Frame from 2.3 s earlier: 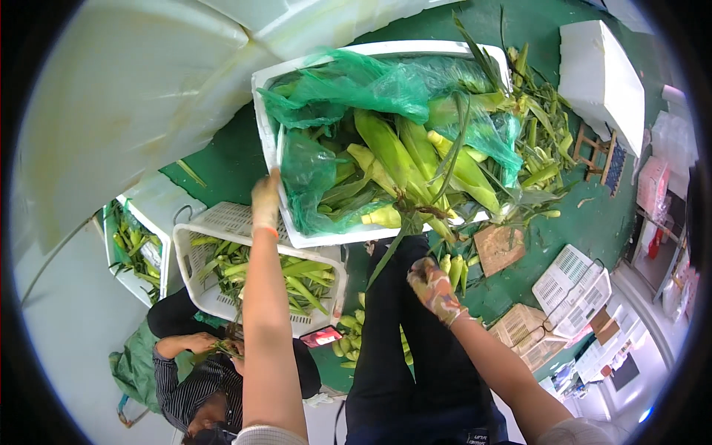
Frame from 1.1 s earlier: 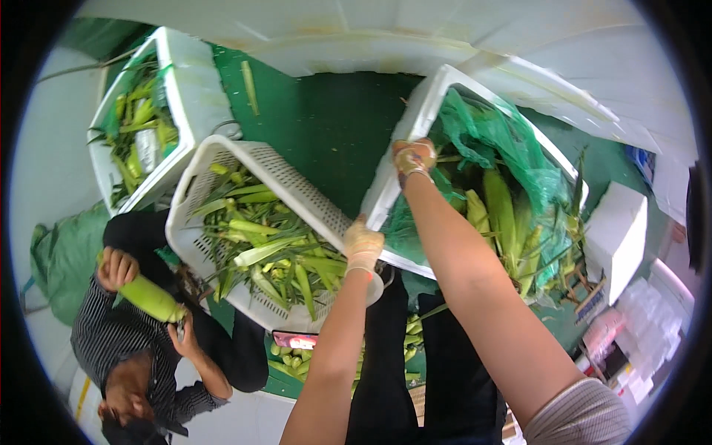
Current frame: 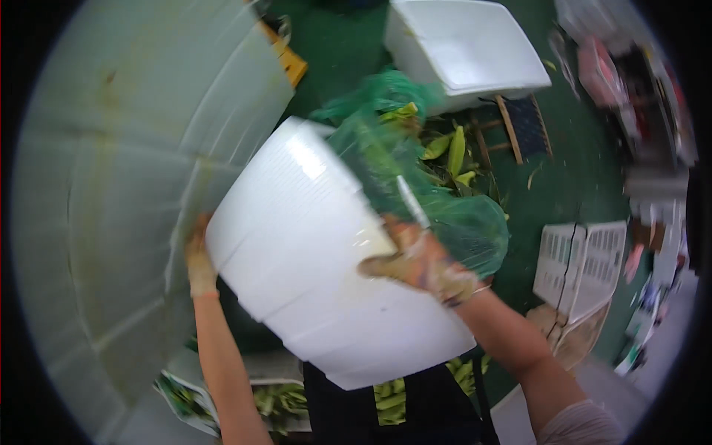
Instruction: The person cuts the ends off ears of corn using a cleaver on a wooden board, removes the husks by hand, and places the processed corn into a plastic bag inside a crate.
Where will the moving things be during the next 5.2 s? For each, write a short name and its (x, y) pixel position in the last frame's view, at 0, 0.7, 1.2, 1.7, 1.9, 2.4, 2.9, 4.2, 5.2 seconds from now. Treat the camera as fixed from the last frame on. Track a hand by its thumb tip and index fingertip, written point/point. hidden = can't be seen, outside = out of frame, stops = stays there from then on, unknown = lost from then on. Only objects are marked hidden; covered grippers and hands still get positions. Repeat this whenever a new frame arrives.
white foam box: (328, 261) (302, 282) (272, 322) (272, 357) (302, 365) (372, 375) (364, 337) (670, 153) (440, 5)
green plastic bag: (412, 178) (342, 224) (295, 294) (287, 320) (319, 318) (395, 295) (413, 275) (349, 263) (349, 263)
left hand: (201, 226)/(208, 217) (168, 222)/(178, 211) (169, 255)/(159, 231) (152, 278)/(162, 270) (167, 279)/(176, 268) (298, 309)/(299, 288) (278, 260)/(294, 247) unknown
right hand: (360, 265)/(370, 230) (419, 322)/(416, 320) (359, 407)/(348, 406) (349, 409)/(335, 408) (377, 405)/(366, 400) (416, 389)/(413, 377) (425, 346)/(418, 338) (629, 272)/(619, 243) (401, 362)/(404, 362)

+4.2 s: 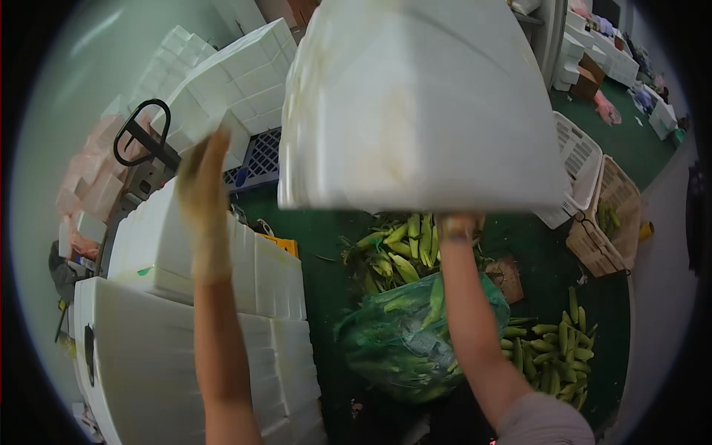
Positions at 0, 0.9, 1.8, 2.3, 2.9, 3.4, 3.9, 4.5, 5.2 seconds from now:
white foam box: (417, 111) (337, 139) stops
green plastic bag: (412, 334) (412, 334) (441, 322) (446, 319) (445, 315) (365, 363) (371, 383) (375, 382) outside
left hand: (214, 142)/(221, 134) (354, 392)/(350, 391) (427, 317)/(428, 312) (388, 368)/(385, 365) (458, 285)/(460, 284) (295, 364)/(291, 365) (361, 378)/(360, 376) (388, 389)/(385, 391) outside
right hand: (462, 169)/(456, 166) (490, 356)/(496, 356) (462, 337)/(462, 340) (396, 399)/(396, 392) (494, 325)/(496, 321) (370, 400)/(368, 396) (433, 360)/(426, 355) (403, 348)/(406, 335) outside

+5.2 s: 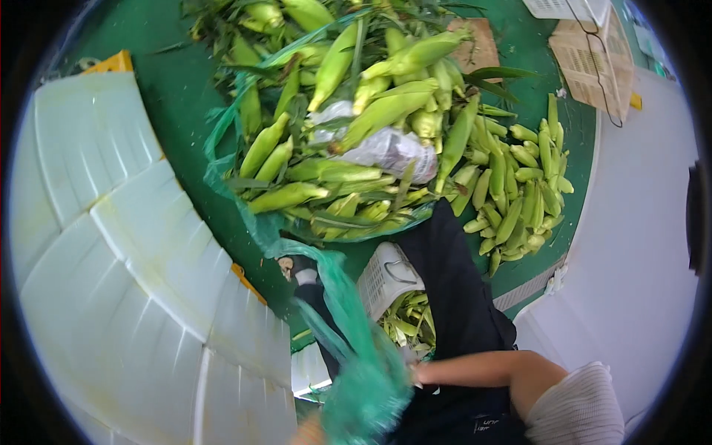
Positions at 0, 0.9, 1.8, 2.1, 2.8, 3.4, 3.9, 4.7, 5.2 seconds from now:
green plastic bag: (356, 373) (268, 164) (418, 152) (486, 153) outside outside outside outside hidden
newspaper-wrapped ice bottle: (378, 145) (351, 167) (380, 284) (567, 78) outside outside outside hidden hidden
left hand: (297, 398)/(286, 386) (305, 136)/(308, 120) (461, 229)/(454, 222) (603, 136)/(595, 132) unknown
right hand: (356, 391)/(356, 384) (416, 160)/(399, 165) (413, 288)/(368, 215) unknown

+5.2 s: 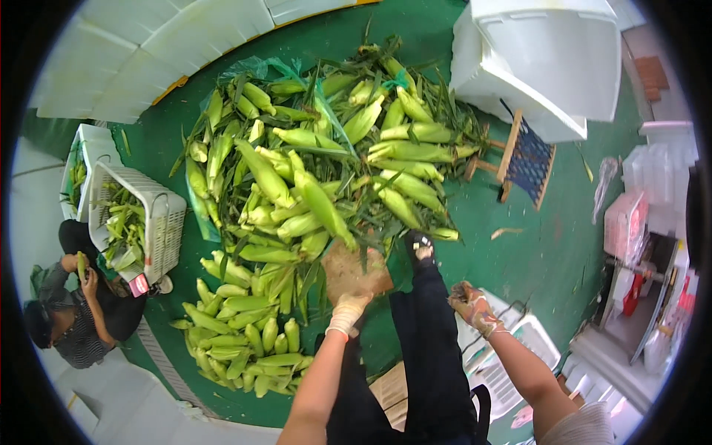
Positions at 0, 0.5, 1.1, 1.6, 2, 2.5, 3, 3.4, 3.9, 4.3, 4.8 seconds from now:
large unhusked ear of corn: (320, 206) (320, 206) (259, 193) (284, 175) (248, 196) (248, 196) hidden hidden hidden hidden hidden
green ear of corn: hidden hidden hidden hidden (397, 197) (376, 194) (210, 198) (214, 215) (214, 215) hidden hidden
green ear of corn: hidden hidden hidden hidden (400, 139) (399, 132) (261, 150) (252, 141) hidden hidden hidden
pale green ear of corn: hidden hidden hidden hidden (410, 178) (410, 178) (410, 178) (409, 175) (269, 149) (252, 169) (252, 169)
green ear of corn: hidden hidden hidden hidden hidden (281, 244) (281, 244) (281, 244) (273, 241) (183, 200) (250, 163)
green ear of corn: hidden hidden hidden hidden hidden hidden hidden hidden hidden (393, 165) (382, 139)
left hand: (369, 296)/(362, 297) (349, 243)/(347, 231) (295, 219)/(297, 209) (226, 209)/(244, 205) (304, 209)/(295, 206) (402, 201)/(396, 195) (234, 216)/(220, 212) (319, 264)/(304, 264) (244, 266)/(246, 258) (187, 205)/(177, 204) (372, 190)/(353, 168)
right hand: (450, 302)/(454, 292) (426, 137)/(419, 118) (437, 140)/(434, 119) (294, 166)/(291, 136) (411, 160)/(409, 132) (415, 158)/(417, 132) (323, 150)/(308, 128) (418, 197)/(421, 171) (292, 189)/(285, 147) (399, 168)/(398, 145) (376, 165)/(382, 145)

